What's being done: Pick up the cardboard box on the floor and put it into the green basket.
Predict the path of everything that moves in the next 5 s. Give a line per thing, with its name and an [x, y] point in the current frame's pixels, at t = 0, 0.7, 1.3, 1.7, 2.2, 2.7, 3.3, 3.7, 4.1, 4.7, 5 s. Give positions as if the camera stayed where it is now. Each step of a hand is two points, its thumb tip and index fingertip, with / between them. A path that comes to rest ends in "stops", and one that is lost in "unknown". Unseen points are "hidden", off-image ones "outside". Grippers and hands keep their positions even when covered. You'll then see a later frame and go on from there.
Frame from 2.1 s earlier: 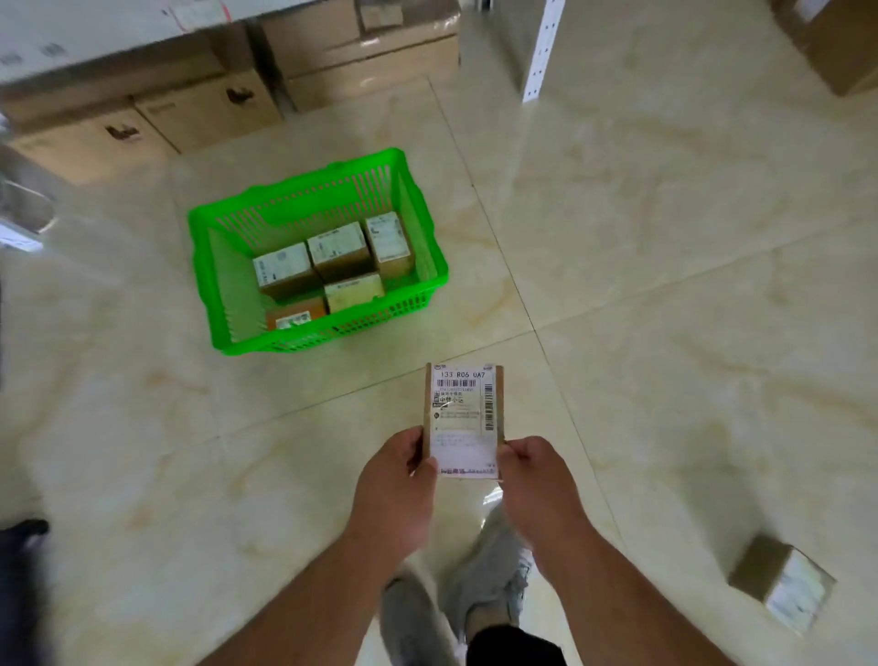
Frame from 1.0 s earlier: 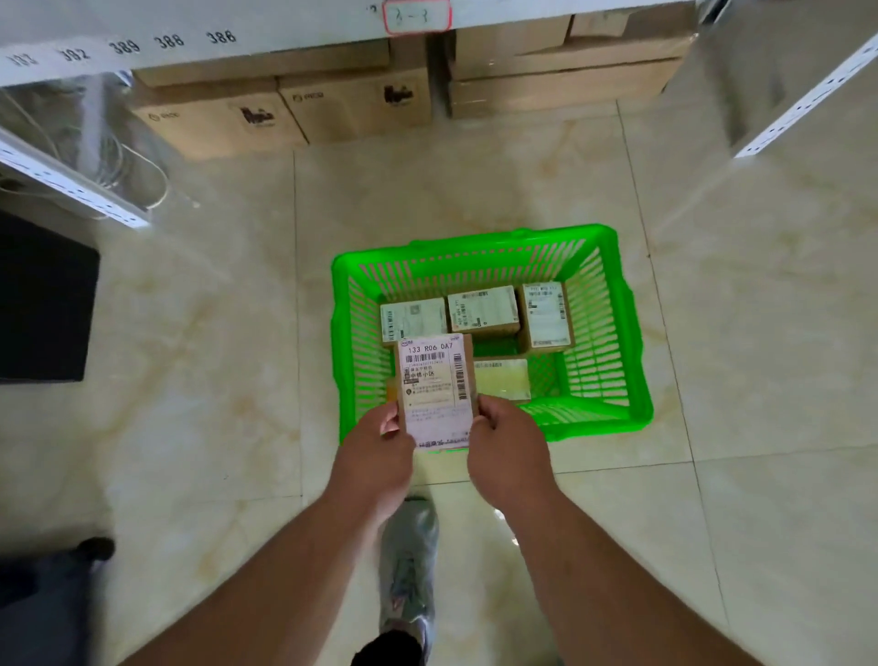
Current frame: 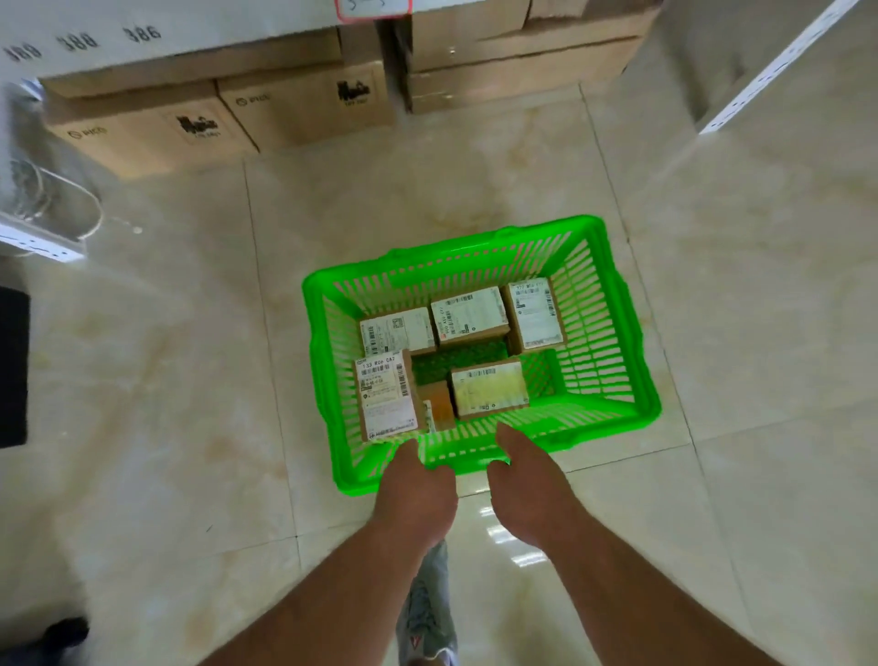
small cardboard box with white QR-code label: hidden outside outside outside outside outside outside outside outside outside [700, 580]
left hand: [438, 468]/[444, 451] outside/[758, 632] outside outside outside outside outside outside outside outside outside/[752, 642]
right hand: [494, 459]/[498, 425] outside outside outside outside outside outside outside outside outside outside/[765, 641]

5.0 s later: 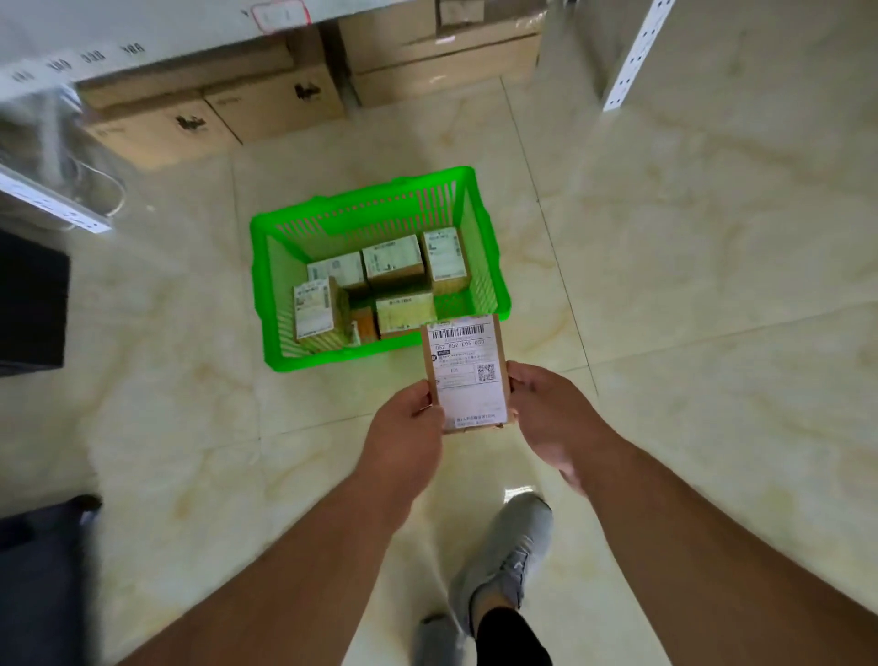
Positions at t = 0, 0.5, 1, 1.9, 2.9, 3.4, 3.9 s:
small cardboard box with white QR-code label: [466, 373] [398, 290] [386, 292] [390, 300] stops
left hand: [438, 422]/[467, 385] [371, 299]/[379, 281] [362, 294]/[374, 286] [402, 285]/[403, 281] [808, 618]/[768, 562] outside outside
right hand: [511, 399]/[474, 384] [418, 296]/[400, 285] [391, 288]/[386, 282] [424, 282]/[431, 285] outside outside outside

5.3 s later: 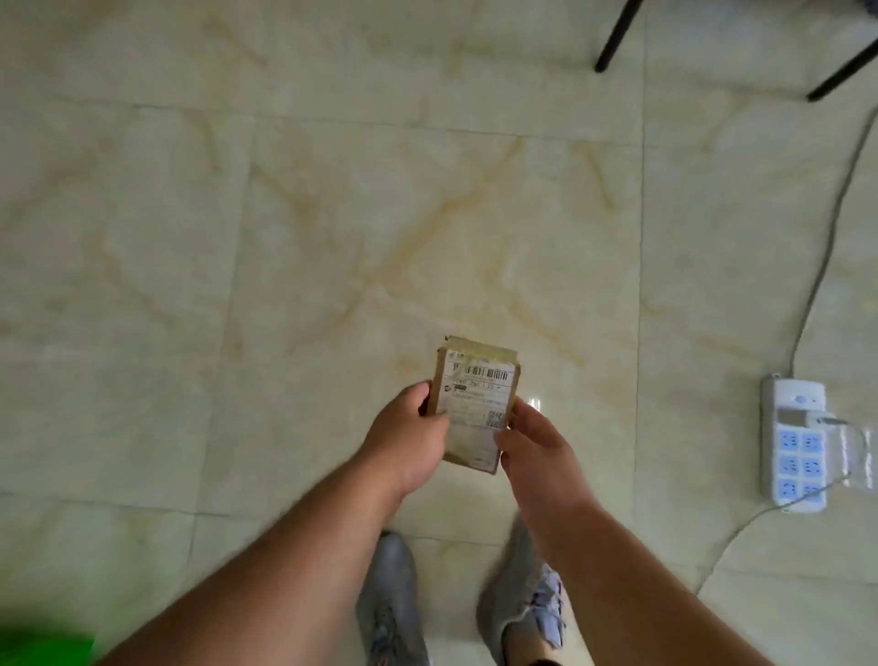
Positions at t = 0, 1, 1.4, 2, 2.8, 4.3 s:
small cardboard box with yellow-stained label: [473, 406] [118, 624] outside outside outside outside
left hand: [449, 423]/[469, 396] outside outside outside outside outside
right hand: [500, 448]/[475, 398] [134, 641]/[98, 628] outside outside outside outside

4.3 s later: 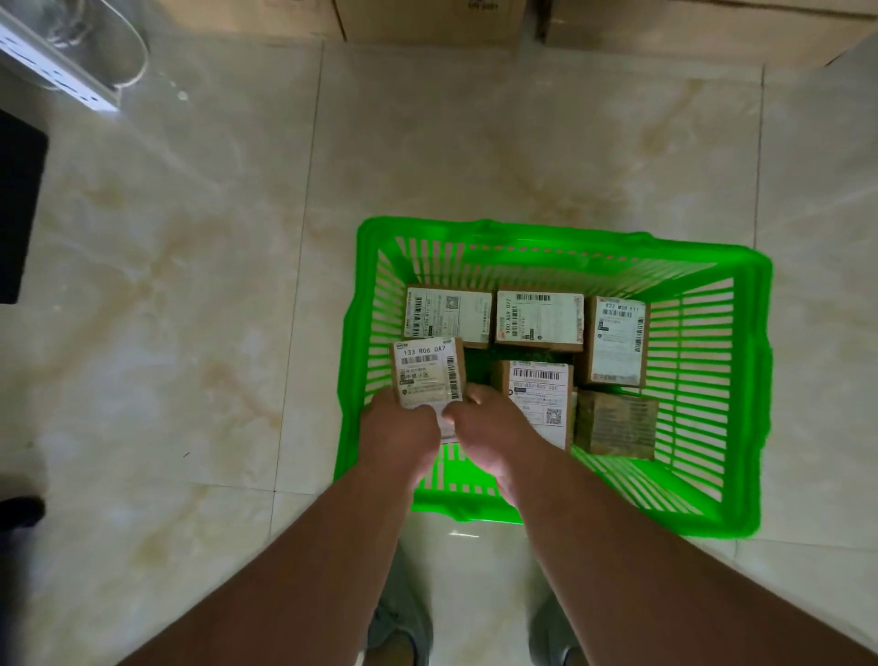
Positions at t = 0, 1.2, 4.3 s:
small cardboard box with white two-barcode label: [429, 384] [437, 309] [437, 309]
left hand: [433, 413]/[436, 392] [469, 349]/[459, 342] [596, 442]/[608, 448]
right hand: [449, 411]/[440, 393] [513, 288]/[504, 257] [638, 441]/[627, 447]

